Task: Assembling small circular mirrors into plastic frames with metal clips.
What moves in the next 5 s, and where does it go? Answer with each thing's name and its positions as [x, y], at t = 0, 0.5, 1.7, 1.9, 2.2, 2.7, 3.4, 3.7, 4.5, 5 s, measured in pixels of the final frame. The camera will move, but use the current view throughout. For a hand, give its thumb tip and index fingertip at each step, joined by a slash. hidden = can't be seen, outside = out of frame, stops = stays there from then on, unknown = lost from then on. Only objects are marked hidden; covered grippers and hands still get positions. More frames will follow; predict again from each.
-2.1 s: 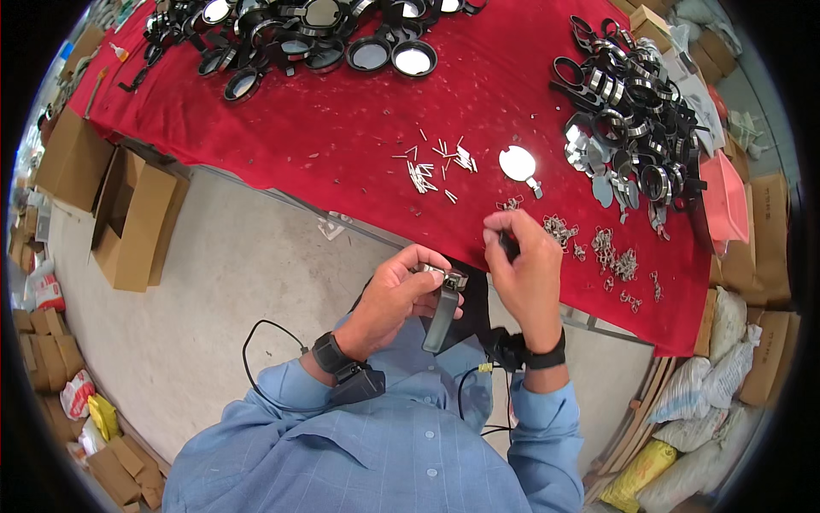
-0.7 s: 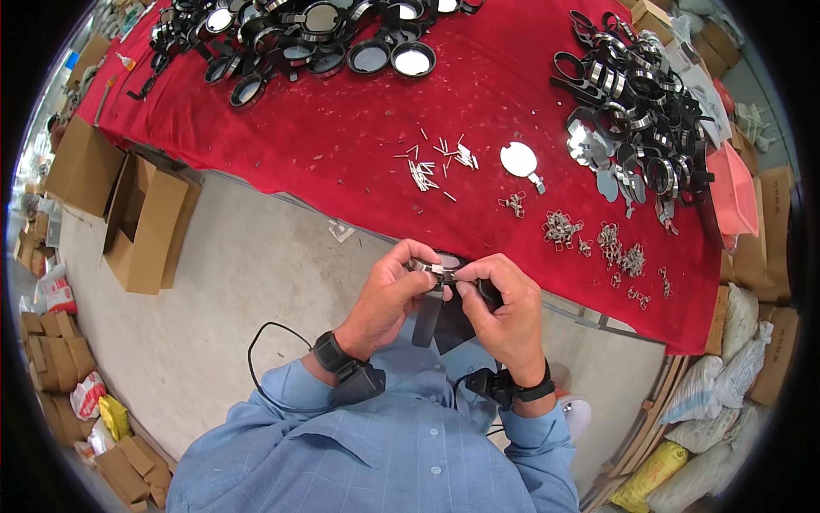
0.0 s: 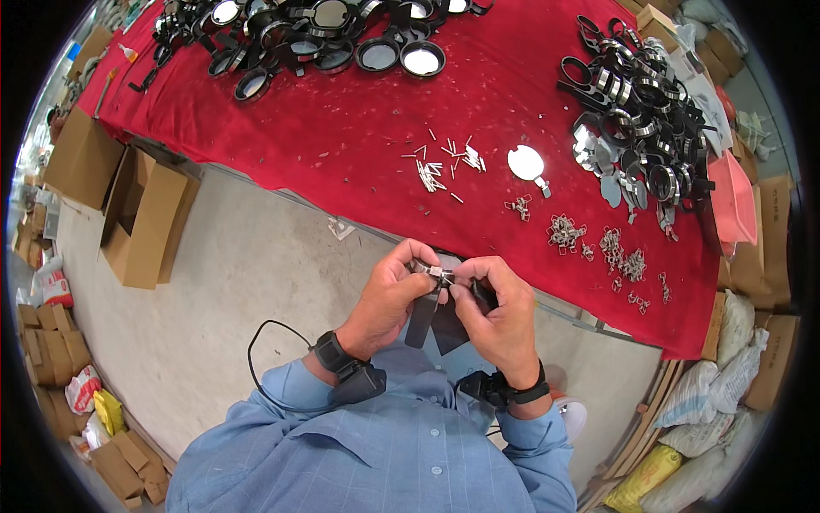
small black hand tool: [483, 295] [479, 297] [475, 299] [474, 299] [475, 299] [473, 301] [472, 300] [471, 299] [464, 300] [464, 300]
right hand: [460, 290]/[463, 275] [455, 294]/[459, 276] [456, 297]/[457, 275] [456, 296]/[456, 274] [456, 296]/[456, 274] [453, 297]/[453, 278] stops

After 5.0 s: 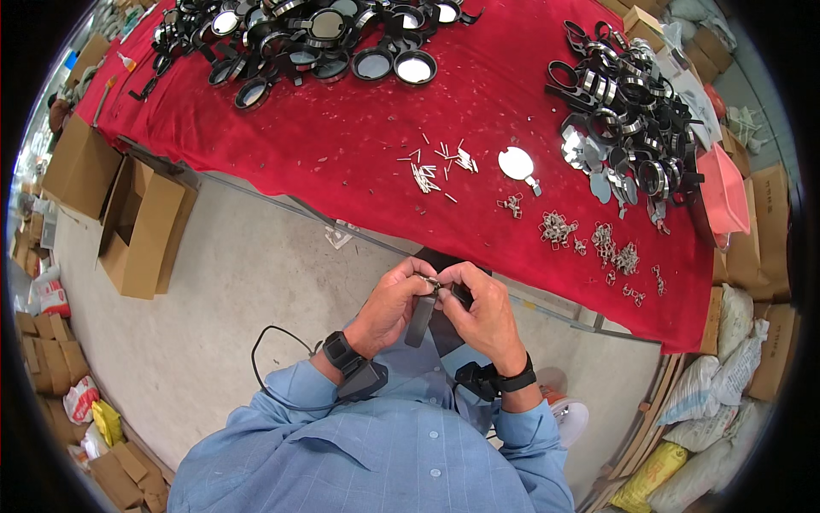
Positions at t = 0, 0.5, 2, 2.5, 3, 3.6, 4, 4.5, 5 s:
small black hand tool: [461, 296] [460, 294] [471, 297] [473, 297] [470, 296] [470, 295] [471, 294] [475, 293] [480, 292]
right hand: [445, 295]/[445, 278] [444, 293]/[443, 278] [452, 292]/[452, 272] [454, 292]/[454, 270] [455, 295]/[451, 267] [452, 295]/[451, 265] [453, 294]/[452, 265] [452, 287]/[458, 260] [454, 283]/[462, 265]

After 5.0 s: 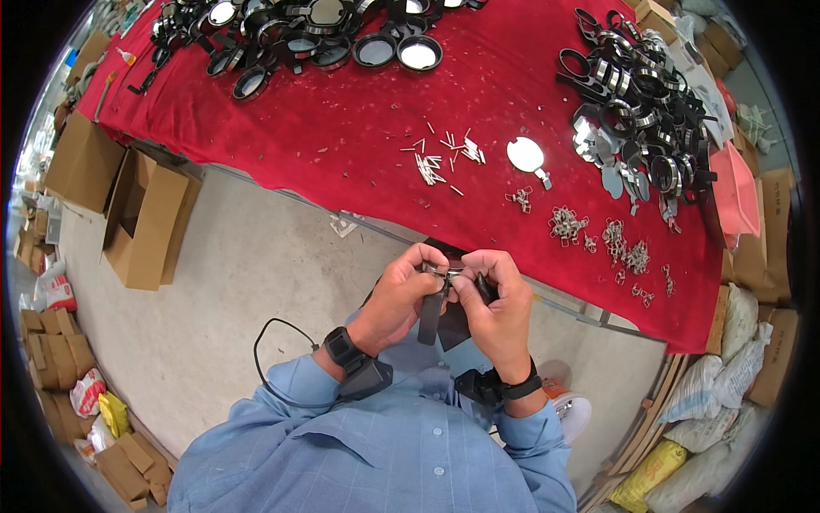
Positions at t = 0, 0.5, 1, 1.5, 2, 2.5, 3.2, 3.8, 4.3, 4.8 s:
black-handled ring frame with shiny disc: [439, 278] [443, 272] [442, 265] [443, 265] [445, 268] [444, 276] [428, 272] [438, 273] [450, 265] [423, 234]
small black hand tool: [486, 290] [481, 296] [482, 297] [481, 302] [485, 306] [484, 314] [469, 311] hidden hidden [487, 282]
left hand: [438, 279]/[443, 262] [433, 276]/[436, 259] [440, 282]/[437, 261] [431, 278]/[434, 256] [436, 286]/[436, 265] [430, 290]/[430, 271] [431, 305]/[423, 279] [446, 291]/[437, 273] [455, 291]/[447, 270] [430, 279]/[417, 246]
right hand: [459, 280]/[468, 262] [461, 284]/[464, 281] [459, 284]/[457, 283] [454, 289]/[452, 279] [458, 292]/[460, 289] [455, 298]/[459, 296] [443, 300]/[442, 304] [459, 291]/[455, 293] [486, 284]/[478, 275] [488, 284]/[477, 261]

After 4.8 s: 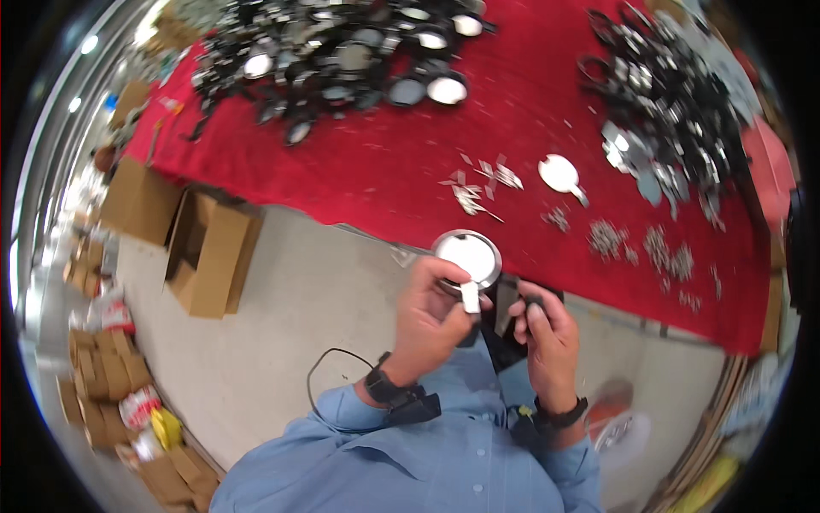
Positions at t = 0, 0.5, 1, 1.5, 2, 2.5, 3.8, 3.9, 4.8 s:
black-handled ring frame with shiny disc: [466, 263] [469, 265] [464, 271] [465, 276] [465, 285] [472, 290] [481, 285] [483, 288] [484, 278]
small black hand tool: [533, 305] [518, 315] [503, 315] [499, 316] [502, 324] [509, 322] [515, 312] stops
left hand: [474, 304]/[461, 275] [489, 323]/[473, 291] [494, 322]/[486, 297] [495, 324]/[484, 304] [498, 333]/[487, 307] [494, 322]/[474, 272] [504, 314]/[484, 271] [506, 318]/[488, 276] [503, 304]/[485, 270]
right hand: [533, 307]/[524, 286] [476, 330]/[510, 295] [472, 324]/[501, 301] [475, 327]/[500, 305] [475, 332]/[503, 309] [488, 331]/[509, 313] [494, 323]/[519, 305] [498, 322]/[521, 309] [496, 319]/[520, 300]

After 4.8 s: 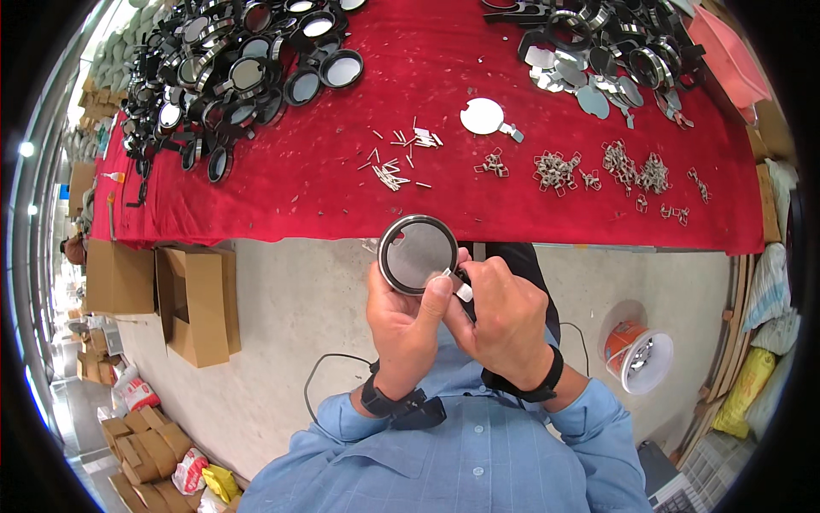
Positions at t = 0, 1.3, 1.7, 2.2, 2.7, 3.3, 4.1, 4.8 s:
black-handled ring frame with shiny disc: [418, 255] [436, 245] [432, 246] outside hidden hidden hidden hidden
small black hand tool: [464, 278] [478, 284] [484, 283] [494, 271] hidden hidden [530, 188] [551, 188]
shiny metal disc with tab: [482, 115] [482, 115] [482, 115] [482, 115] [482, 115] [500, 123] [529, 135] [517, 145]
black-handled ring frame with steel band: [565, 28] [565, 28] [565, 28] [565, 28] [565, 28] [573, 30] [398, 43] [407, 79]
left hand: [444, 278]/[417, 246] [450, 272]/[438, 243] [439, 267]/[439, 242] [255, 23]/[258, 10] [495, 45]/[483, 26] [534, 48]/[518, 32] [345, 63]/[339, 40] [371, 77]/[384, 85]
right hand: [447, 293]/[466, 267] [453, 286]/[471, 258] [454, 298]/[471, 268] [483, 272]/[484, 258] [504, 144]/[518, 140] [530, 142]/[536, 136] [528, 186]/[530, 160] [538, 179]/[542, 169]

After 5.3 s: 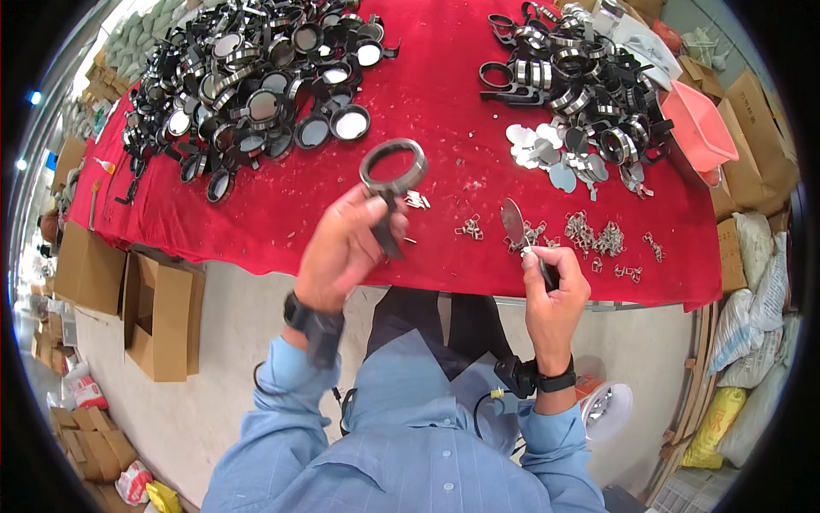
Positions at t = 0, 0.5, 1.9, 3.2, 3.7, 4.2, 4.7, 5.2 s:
small black hand tool: [548, 274] [488, 315] [492, 297] [519, 194] [520, 187] [534, 191] [541, 182] [541, 185]
shiny metal disc with tab: [512, 221] [457, 255] [456, 294] [405, 299] [404, 302] stops
black-handled ring frame with steel band: [393, 167] [442, 269] [452, 297] [415, 303] stops
small bunch of wire spring clips: [470, 228] [470, 228] [470, 228] [479, 199] [480, 187] [497, 194] [507, 181] [507, 188]
left hand: [374, 201]/[392, 183] [443, 302]/[451, 280] [442, 325]/[436, 278] [406, 330]/[410, 316] [404, 332]/[406, 319] [405, 332]/[410, 317] stops
right hand: [529, 256]/[533, 257] [470, 299]/[480, 289] [478, 294]/[469, 280] [497, 191]/[497, 190] [496, 182]/[497, 183] [514, 189]/[516, 188] [518, 180]/[516, 169] [518, 186]/[514, 175]

